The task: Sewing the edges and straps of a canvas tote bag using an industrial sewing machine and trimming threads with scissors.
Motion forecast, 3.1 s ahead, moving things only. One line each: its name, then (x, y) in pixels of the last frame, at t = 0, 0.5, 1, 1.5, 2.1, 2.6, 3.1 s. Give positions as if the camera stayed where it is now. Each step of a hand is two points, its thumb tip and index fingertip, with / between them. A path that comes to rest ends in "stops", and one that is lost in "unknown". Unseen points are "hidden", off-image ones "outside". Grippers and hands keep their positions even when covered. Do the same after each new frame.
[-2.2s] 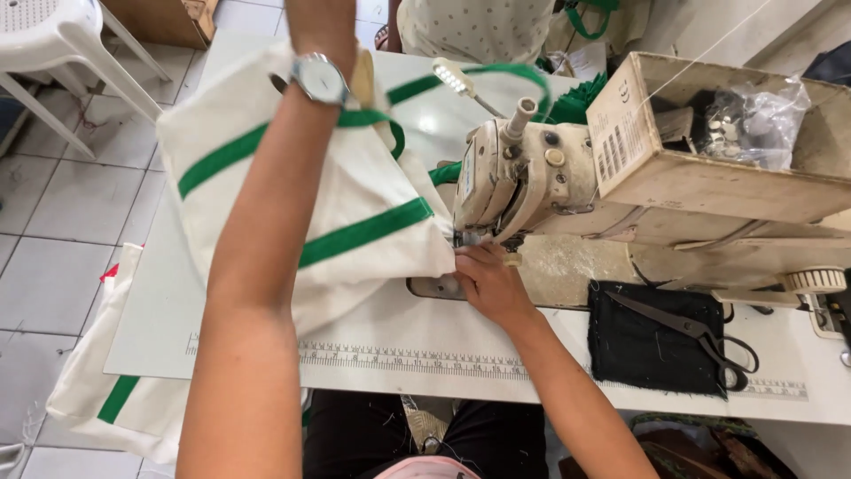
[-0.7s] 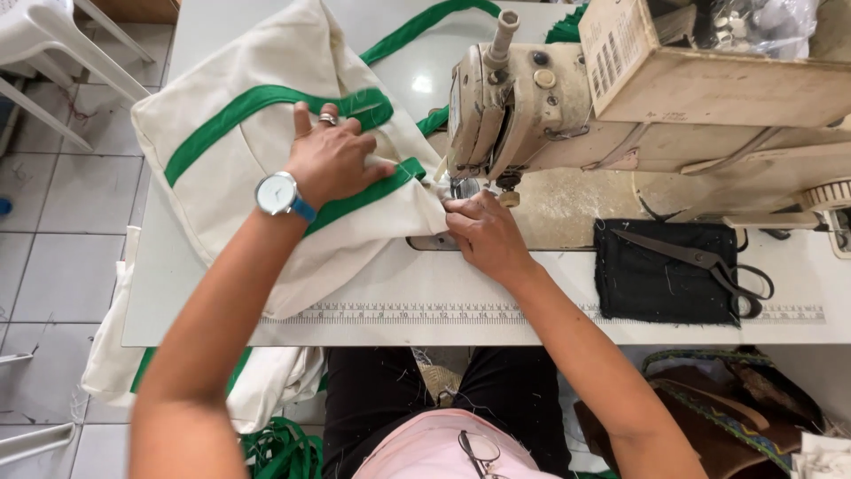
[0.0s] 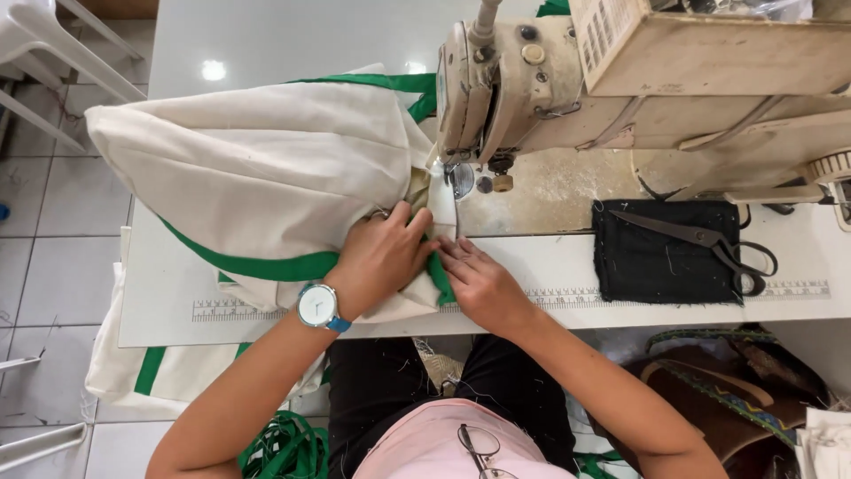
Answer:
white canvas tote bag with green straps: (286, 186) (282, 178) (274, 149) (265, 124) (293, 251) (281, 254) (294, 261)
left hand: (433, 245)/(422, 228) (451, 255)/(441, 234) (447, 208)/(427, 196) (379, 169)/(379, 140) (479, 330)/(474, 327) (444, 259)/(451, 238) (447, 257)/(453, 234)
right hand: (445, 273)/(438, 266) (444, 272)/(443, 273) (448, 232)/(444, 233) (444, 220)/(439, 209) (446, 269)/(441, 263) (460, 270)/(472, 259) (466, 254)/(480, 250)

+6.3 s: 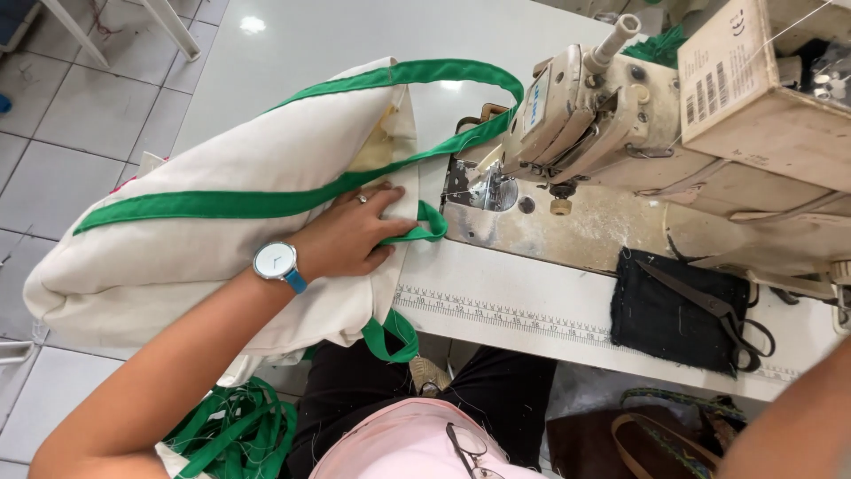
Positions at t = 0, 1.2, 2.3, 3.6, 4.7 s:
white canvas tote bag with green straps: (239, 226) (243, 232) (236, 225) (179, 449) outside
large black scissors: (711, 307) (504, 292) (493, 319) (651, 294) (651, 294)
left hand: (392, 253)/(415, 227) (413, 218)/(427, 214) (374, 207)/(370, 200) unknown
right hand: (826, 310)/(813, 303) (537, 311)/(532, 338) (498, 366)/(508, 376) (316, 436)/(303, 444) (297, 378)/(310, 382)

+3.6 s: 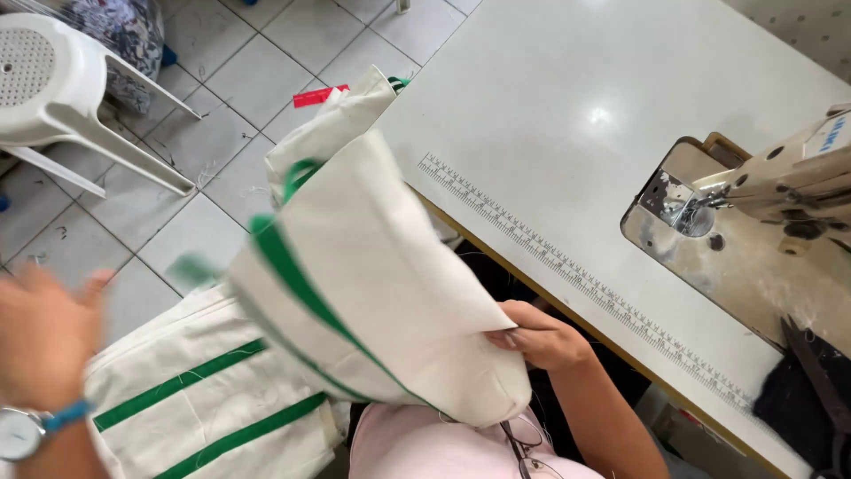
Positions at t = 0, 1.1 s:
white canvas tote bag with green straps: (372, 293) (260, 302)
right hand: (484, 337)/(462, 340) (425, 301)/(430, 311)

